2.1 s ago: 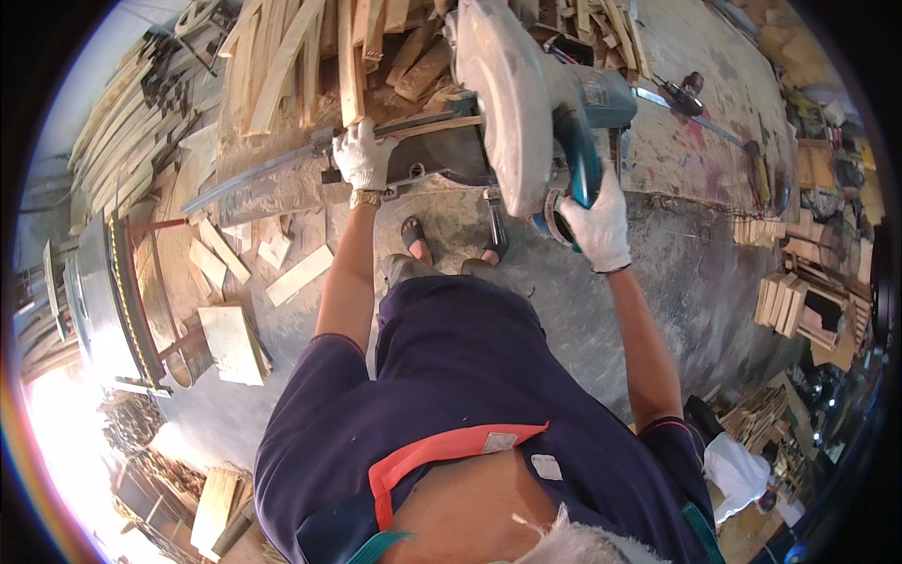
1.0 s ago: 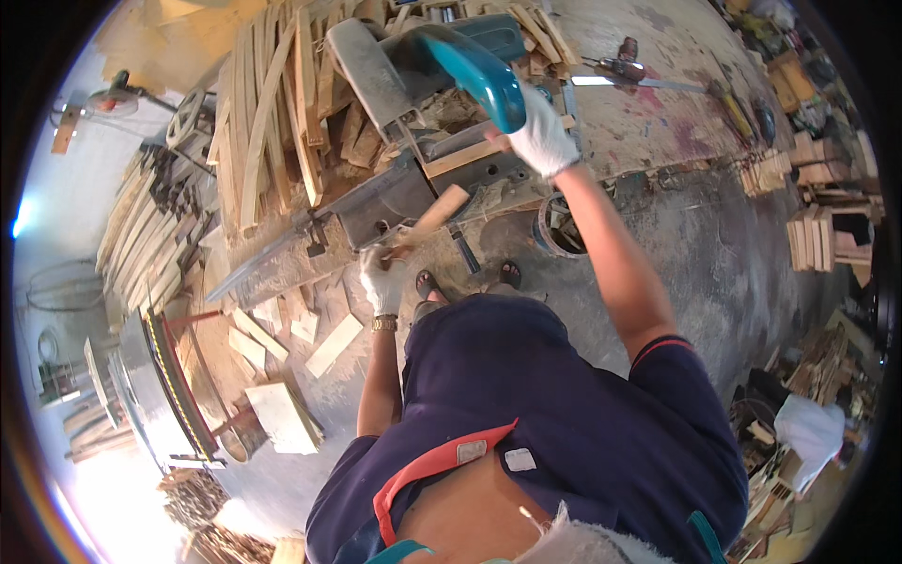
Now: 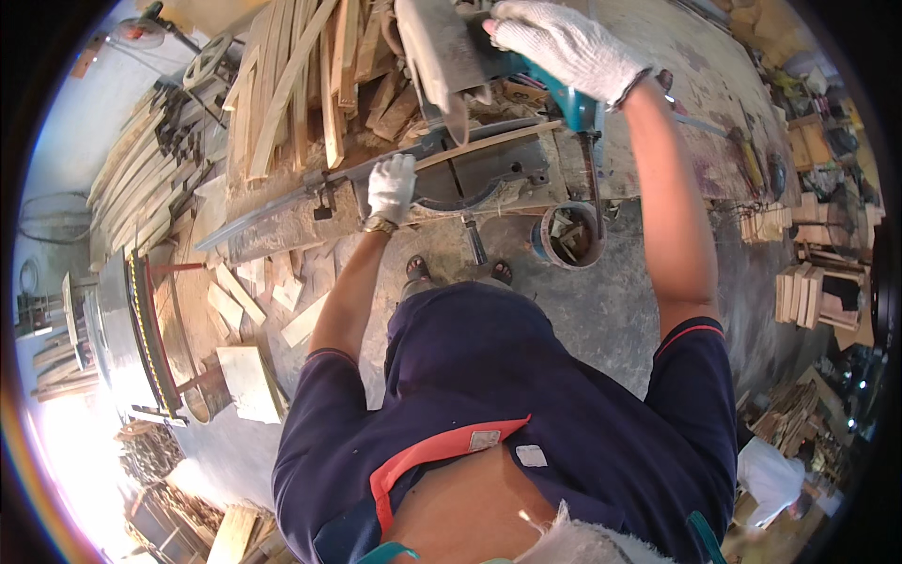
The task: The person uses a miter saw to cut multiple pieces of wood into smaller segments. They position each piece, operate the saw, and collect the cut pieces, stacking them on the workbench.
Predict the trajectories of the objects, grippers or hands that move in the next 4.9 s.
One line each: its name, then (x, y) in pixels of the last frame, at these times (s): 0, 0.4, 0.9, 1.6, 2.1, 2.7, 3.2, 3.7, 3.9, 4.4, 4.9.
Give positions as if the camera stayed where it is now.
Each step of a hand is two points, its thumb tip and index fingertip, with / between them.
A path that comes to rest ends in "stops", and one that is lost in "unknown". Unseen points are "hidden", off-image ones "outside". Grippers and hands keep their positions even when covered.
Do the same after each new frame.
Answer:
miter saw head with teal handle: (493, 49) (500, 61) (500, 62) (494, 113) (494, 130) (491, 75) (477, 55) stops
thin wooden strip: (479, 144) (388, 165) (400, 165) (368, 174) (361, 166) (393, 185) (412, 244) (521, 227) (569, 246) (671, 121) hidden
small wood offcut: hidden hidden hidden hidden hidden (448, 150) (469, 150) (557, 251) (587, 239) hidden hidden
left hand: (412, 174)/(410, 160) (348, 195)/(345, 184) (400, 183)/(392, 178) (400, 185)/(392, 180) (400, 188)/(392, 185) (406, 213)/(399, 197) (383, 283)/(381, 268) (426, 260)/(428, 255) (465, 262)/(466, 259) (450, 250)/(446, 241) (349, 192)/(347, 193)
right hand: (501, 32)/(508, 27) (502, 31)/(514, 2) (516, 38)/(518, 4) (537, 190)/(547, 163) (527, 212)/(540, 195) (547, 87)/(544, 70) (483, 157)/(476, 140) (560, 265)/(569, 260) (567, 280)/(561, 270) (699, 153)/(718, 141) (624, 170)/(640, 154)

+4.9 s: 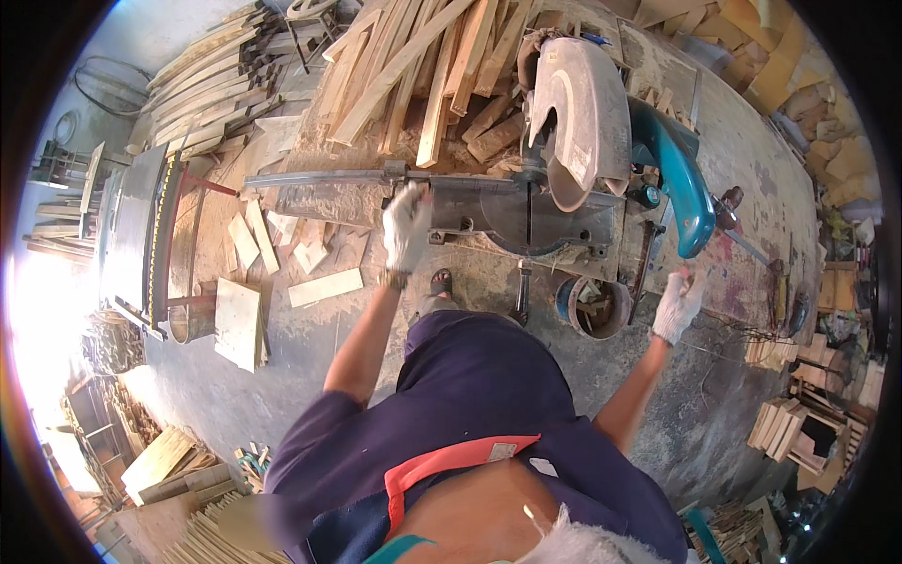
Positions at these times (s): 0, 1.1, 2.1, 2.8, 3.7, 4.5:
long wooden strip: (505, 49) (457, 135) (564, 249) (537, 195) (512, 189) (526, 192)
left hand: (428, 196)/(424, 195) (451, 161)/(464, 150) (490, 239)/(498, 226) (458, 191)/(441, 171) (471, 191)/(456, 165) (462, 186)/(450, 165)
right hand: (676, 274)/(695, 263) (636, 301)/(642, 291) (612, 314)/(615, 307) (602, 273)/(607, 262) (512, 153)/(516, 152) (451, 179)/(457, 178)

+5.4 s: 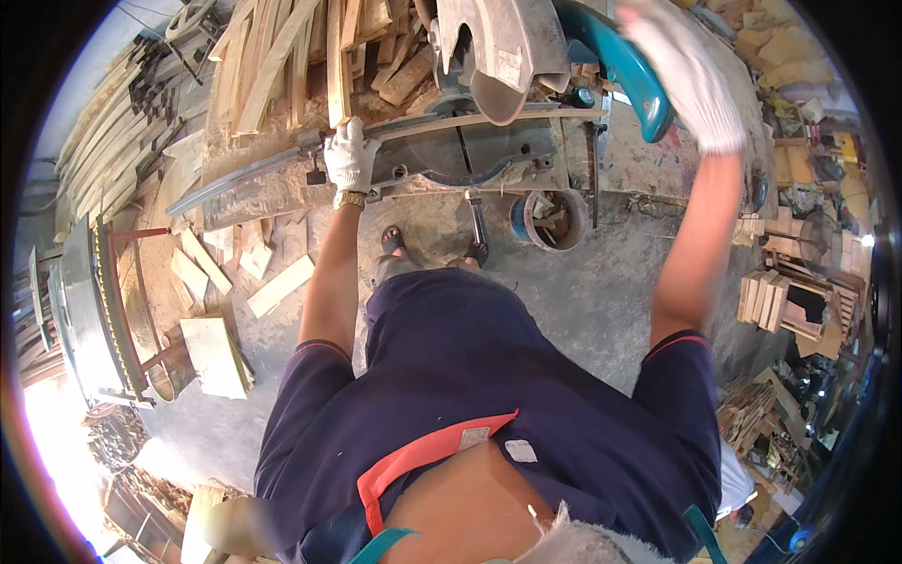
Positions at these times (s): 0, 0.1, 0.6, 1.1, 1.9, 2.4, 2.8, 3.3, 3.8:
miter saw head with teal handle: (543, 45) (540, 46) (520, 101) (505, 117) (531, 38) (531, 38) (531, 38) (534, 31) (537, 39)
long wooden strip: (472, 120) (470, 120) (453, 125) (439, 124) (538, 117) (538, 117) (521, 118) (435, 129) (417, 130)
short wooden slat: hidden hidden hidden hidden (487, 208) (569, 224) (654, 72) hidden hidden
left hand: (377, 140)/(358, 121) (378, 140)/(358, 121) (379, 146)/(359, 126) (375, 146)/(356, 124) (443, 220)/(437, 212) (413, 149)/(419, 148) (467, 130)/(457, 118) (355, 151)/(351, 142) (366, 153)/(348, 128)
right hand: (627, 34)/(622, 8) (584, 30)/(594, 1) (549, 186)/(575, 157) (525, 201)/(555, 171) (522, 185)/(521, 187) (618, 199)/(613, 200) (693, 112)/(709, 102) (570, 33)/outside (587, 35)/outside

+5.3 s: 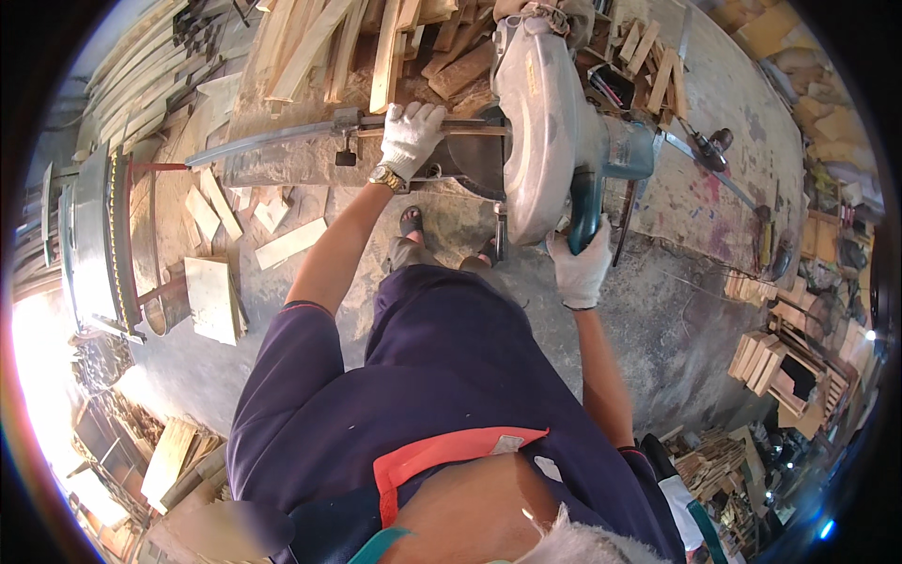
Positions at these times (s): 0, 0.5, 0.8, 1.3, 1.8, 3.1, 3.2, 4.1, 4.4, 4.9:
miter saw head with teal handle: (564, 134) (588, 121) (622, 81) (607, 71) stops
long wooden strip: (451, 130) (457, 132) (463, 144) (428, 210) (540, 274) hidden hidden hidden hidden hidden
small wood offcut: hidden hidden (563, 160) (514, 128) (572, 251) hidden hidden hidden hidden hidden
long brown wooden strip: hidden hidden hidden hidden hidden outside outside outside (392, 73) (424, 154)
left hand: (442, 132)/(441, 114) (436, 144)/(439, 126) (428, 147)/(429, 128) (379, 224)/(376, 215) (471, 264)/(476, 255) (396, 243)/(390, 232) (390, 234)/(387, 224) (408, 13)/(410, 21) (373, 132)/(387, 125) (431, 244)/(440, 236)
right hand: (561, 235)/(586, 215) (617, 218)/(636, 175) (671, 95)/(676, 74) (532, 135)/(540, 130) (579, 268)/(576, 269) (637, 158)/(633, 164) (631, 168)/(627, 172) (519, 320)/(518, 318) (534, 292)/(535, 290) (474, 230)/(463, 228)

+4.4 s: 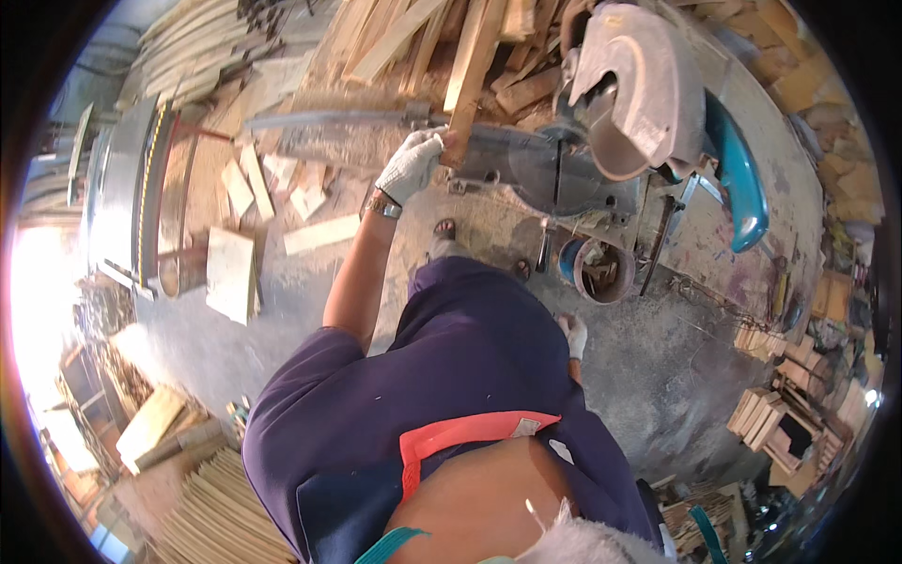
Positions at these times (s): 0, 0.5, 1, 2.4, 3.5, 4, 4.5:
miter saw head with teal handle: (662, 106) (662, 106) (662, 106) (662, 106) (620, 162) (592, 167) (660, 119)
long brown wooden strip: (474, 78) (492, 160) (496, 122) (579, 166) (565, 151) (568, 151) (652, 196)
left hand: (443, 129)/(454, 126) (481, 245)/(488, 240) (472, 203)/(468, 188) (488, 150)/(489, 139) (465, 139)/(454, 122) (454, 137)/(446, 120) (457, 193)/(446, 175)
right hand: (560, 314)/(561, 313) (520, 240)/(508, 238) (538, 247)/(545, 250) (711, 233)/(733, 209) (622, 248)/(650, 226) (585, 250)/(615, 232) (699, 158)/(704, 129)

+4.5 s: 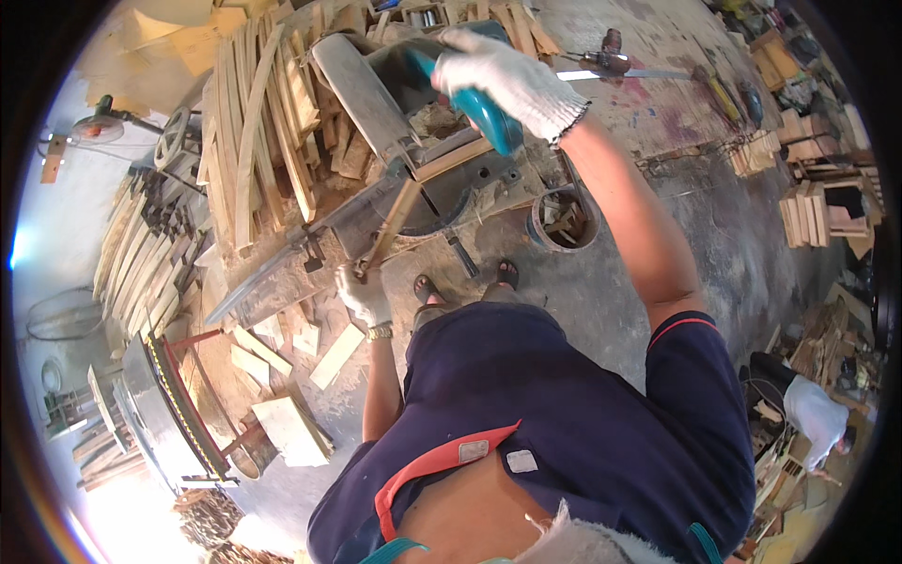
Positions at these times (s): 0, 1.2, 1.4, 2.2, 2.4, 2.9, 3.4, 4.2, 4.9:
miter saw head with teal handle: (411, 92) (409, 80) (413, 77) (411, 97) (426, 119) (451, 137) (439, 141) (404, 87) (404, 87)
long brown wooden strip: (458, 155) (411, 183) (367, 203) (359, 206) (354, 209) (337, 214) (342, 212) (381, 230) (469, 245)
small wood offcut: hidden hidden hidden hidden hidden hidden hidden (436, 169) (571, 221)
left hand: (374, 266)/(356, 260) (371, 220)/(363, 208) (335, 233)/(327, 226) (352, 216)/(336, 203) (353, 216)/(338, 205) (354, 219)/(340, 209) (352, 218)/(336, 208) (384, 263)/(384, 260) (427, 269)/(451, 287)
right hand: (452, 88)/(451, 56) (418, 66)/(427, 29) (436, 81)/(416, 38) (469, 96)/(458, 39) (495, 161)/(494, 113) (511, 216)/(526, 177) (505, 211)/(519, 166) (451, 166)/(453, 158) (570, 236)/(572, 238)

